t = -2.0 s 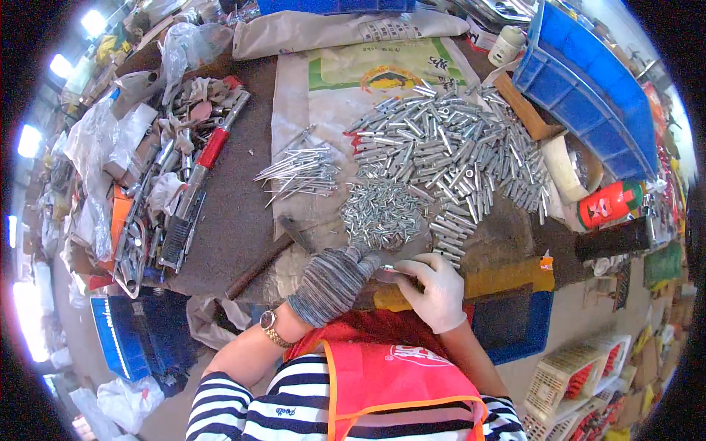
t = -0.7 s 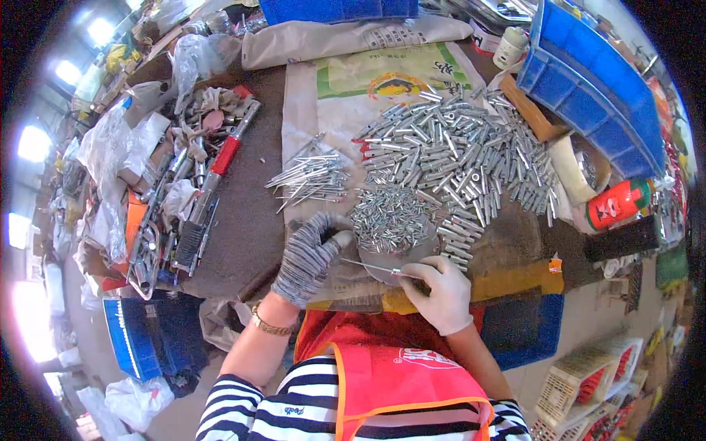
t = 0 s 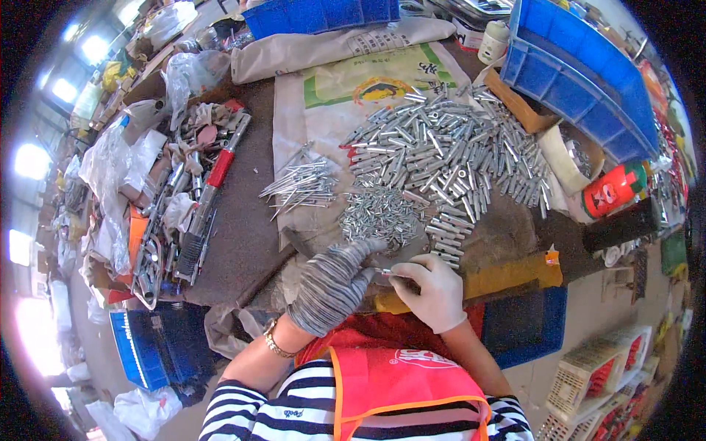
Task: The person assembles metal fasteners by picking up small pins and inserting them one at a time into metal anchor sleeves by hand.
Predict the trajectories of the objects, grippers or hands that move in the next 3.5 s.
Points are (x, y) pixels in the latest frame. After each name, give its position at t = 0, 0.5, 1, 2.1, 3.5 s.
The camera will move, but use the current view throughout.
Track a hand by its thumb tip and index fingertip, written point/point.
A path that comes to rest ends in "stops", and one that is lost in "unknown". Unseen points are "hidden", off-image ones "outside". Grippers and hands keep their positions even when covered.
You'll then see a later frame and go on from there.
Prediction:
hammer with dark wooden handle: (270, 273) (270, 273) (270, 273) (270, 273) (317, 267)
left hand: (370, 272)/(378, 246) (380, 278)/(397, 254) (393, 280)/(406, 257) (348, 285)/(350, 248) (314, 284)/(328, 255)

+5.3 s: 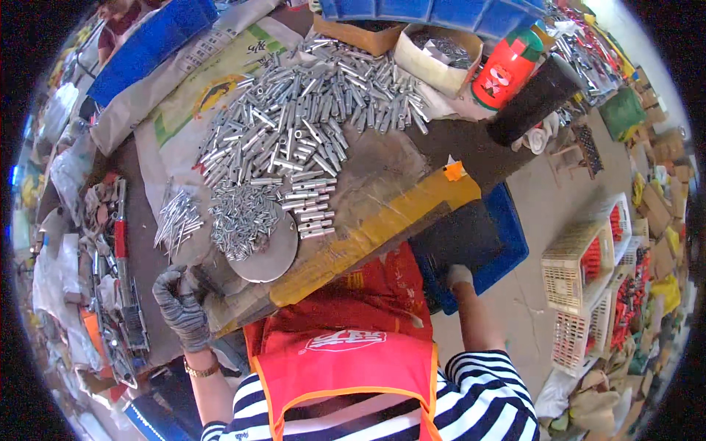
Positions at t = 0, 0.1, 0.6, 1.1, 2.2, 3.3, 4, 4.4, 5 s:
metal anchor sleeve: (318, 233) (318, 233) (318, 233) (321, 235) (283, 261) stops
long thin metal pin: hidden hidden (202, 279) (241, 280) (273, 265) (254, 271) (273, 266) hidden hidden
left hand: (181, 281)/(174, 275) (183, 283)/(176, 277) (204, 284)/(200, 282) (243, 288)/(235, 277) (262, 283)/(261, 268) (222, 272)/(217, 259) (274, 278)/(269, 265) (272, 272)/(266, 260) (274, 279)/(267, 262)
right hand: (446, 278)/(448, 275) (447, 276)/(450, 272) (403, 220)/(403, 210) (328, 242)/(328, 229) (297, 268)/(290, 254) (293, 268)/(289, 257) stops

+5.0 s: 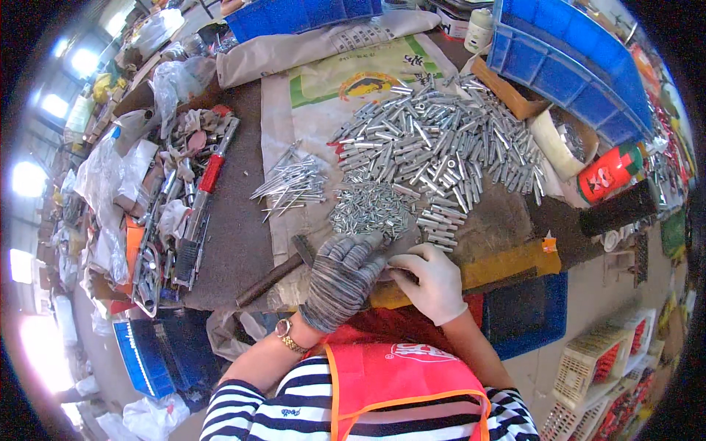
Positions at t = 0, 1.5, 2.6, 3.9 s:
hammer with dark wooden handle: (276, 275) (307, 264) (285, 272) (285, 272)
metal anchor sleeve: (395, 267) (388, 264) (543, 296) hidden
long thin metal pin: hidden (357, 260) (553, 276) hidden
left hand: (377, 278)/(379, 261) (303, 280)/(315, 255) (292, 222)/(291, 217) (284, 231)/(282, 223)
right hand: (394, 274)/(395, 261) (394, 273)/(389, 264) (536, 299)/(544, 297) (543, 284)/(550, 279)

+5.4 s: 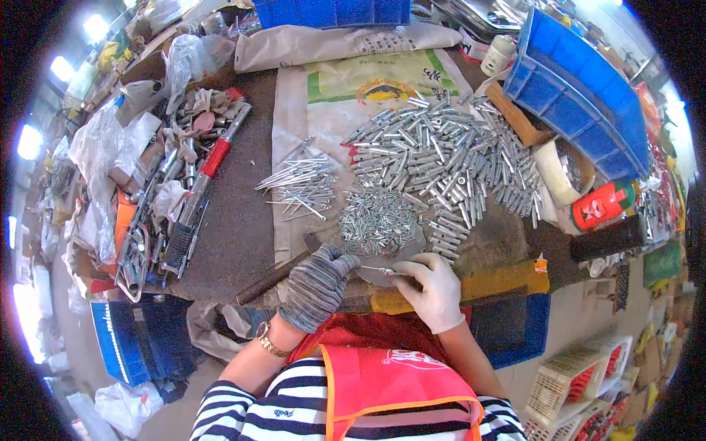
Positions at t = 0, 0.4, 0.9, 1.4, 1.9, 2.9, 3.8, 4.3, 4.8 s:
hammer with dark wooden handle: (277, 276) (277, 276) (277, 276) (277, 276) (277, 276) (277, 276) (292, 271) (275, 280) (275, 280)
metal anchor sleeve: (397, 272) (397, 272) (397, 273) (396, 273) (396, 273) (392, 272) (389, 271) (394, 267) (536, 310)
long thin metal pin: (371, 268) (371, 269) (372, 269) (364, 269) (360, 268) (383, 269) (357, 266) (362, 261) (553, 291)
left hand: (349, 275)/(354, 264) (349, 277)/(355, 266) (351, 277)/(356, 266) (345, 266)/(349, 253) (330, 243)/(328, 233) (385, 271)/(391, 259) (292, 275)/(281, 246) (299, 231)/(302, 217) (305, 223)/(305, 209)
right hand: (397, 281)/(399, 267) (398, 282)/(399, 269) (398, 282)/(399, 270) (397, 282)/(399, 271) (396, 281)/(400, 271) (391, 279)/(397, 269) (395, 280)/(392, 270) (392, 274)/(395, 266) (535, 311)/(542, 309)

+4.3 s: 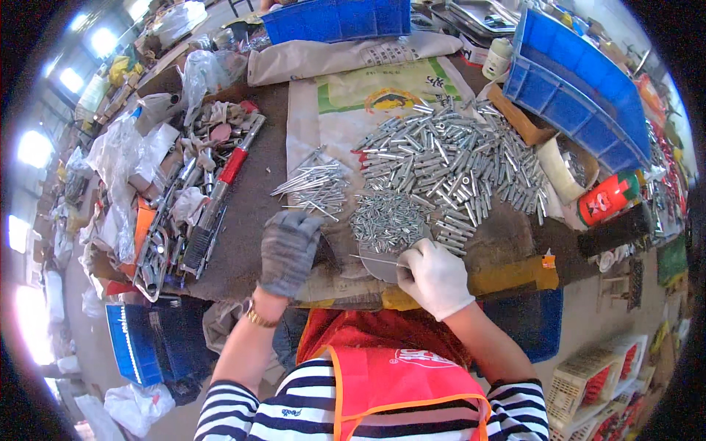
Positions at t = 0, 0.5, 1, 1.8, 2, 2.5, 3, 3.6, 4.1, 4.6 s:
metal anchor sleeve: (404, 266) (548, 307) hidden hidden hidden hidden hidden hidden hidden hidden
metal anchor sleeve: hidden (444, 254) (444, 254) (444, 254) (447, 254) (426, 269) (403, 271) stops
long thin metal pin: (373, 259) (563, 287) hidden hidden hidden hidden hidden hidden hidden hidden
long thin metal pin: hidden hidden hidden (334, 247) (358, 258) (379, 263) (386, 267) (388, 270) (372, 269) (375, 270)
left hand: (313, 233)/(315, 219) (318, 224)/(318, 211) (301, 229)/(301, 219) (327, 251)/(328, 245) (344, 266)/(352, 255) (369, 273)/(371, 262) (370, 272)/(376, 264) (377, 275)/(380, 268) (350, 255)/(353, 242) (360, 258)/(360, 248)
right hand: (401, 271)/(405, 264) (545, 307)/(553, 306) (490, 345)/(492, 345) (525, 281)/(530, 275) (453, 262)/(456, 255) (426, 275)/(433, 266) (407, 280)/(407, 268) stops

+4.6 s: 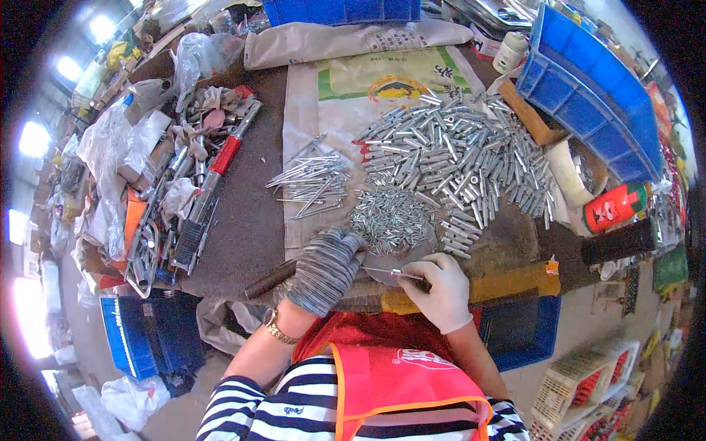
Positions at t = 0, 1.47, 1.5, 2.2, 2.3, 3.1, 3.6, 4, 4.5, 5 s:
hammer with dark wooden handle: (281, 273) (281, 273) (281, 273) (313, 274) (338, 284) (360, 287) (296, 259) (304, 256) stops
metal anchor sleeve: (406, 275) (408, 275) (409, 275) (403, 273) (406, 272) (408, 273) (400, 271) (411, 271) (536, 326) hidden
long thin metal pin: (375, 270) hidden hidden (368, 267) (379, 269) (371, 266) (366, 264) (376, 258) (545, 307) hidden
left hand: (359, 257)/(359, 246) (390, 283)/(394, 264) (390, 284)/(396, 262) (316, 283)/(312, 257) (339, 293)/(346, 264) (350, 298)/(377, 268) (295, 263)/(299, 249) (320, 197)/(311, 191) (289, 194)/(283, 187) (292, 215)/(289, 206)
right hand: (403, 281)/(409, 272) (402, 280)/(407, 270) (402, 280)/(408, 270) (403, 280)/(400, 267) (405, 276)/(405, 262) (402, 278)/(404, 262) (399, 278)/(399, 272) (406, 277)/(412, 266) (531, 326)/(539, 325) (487, 342)/(490, 342)

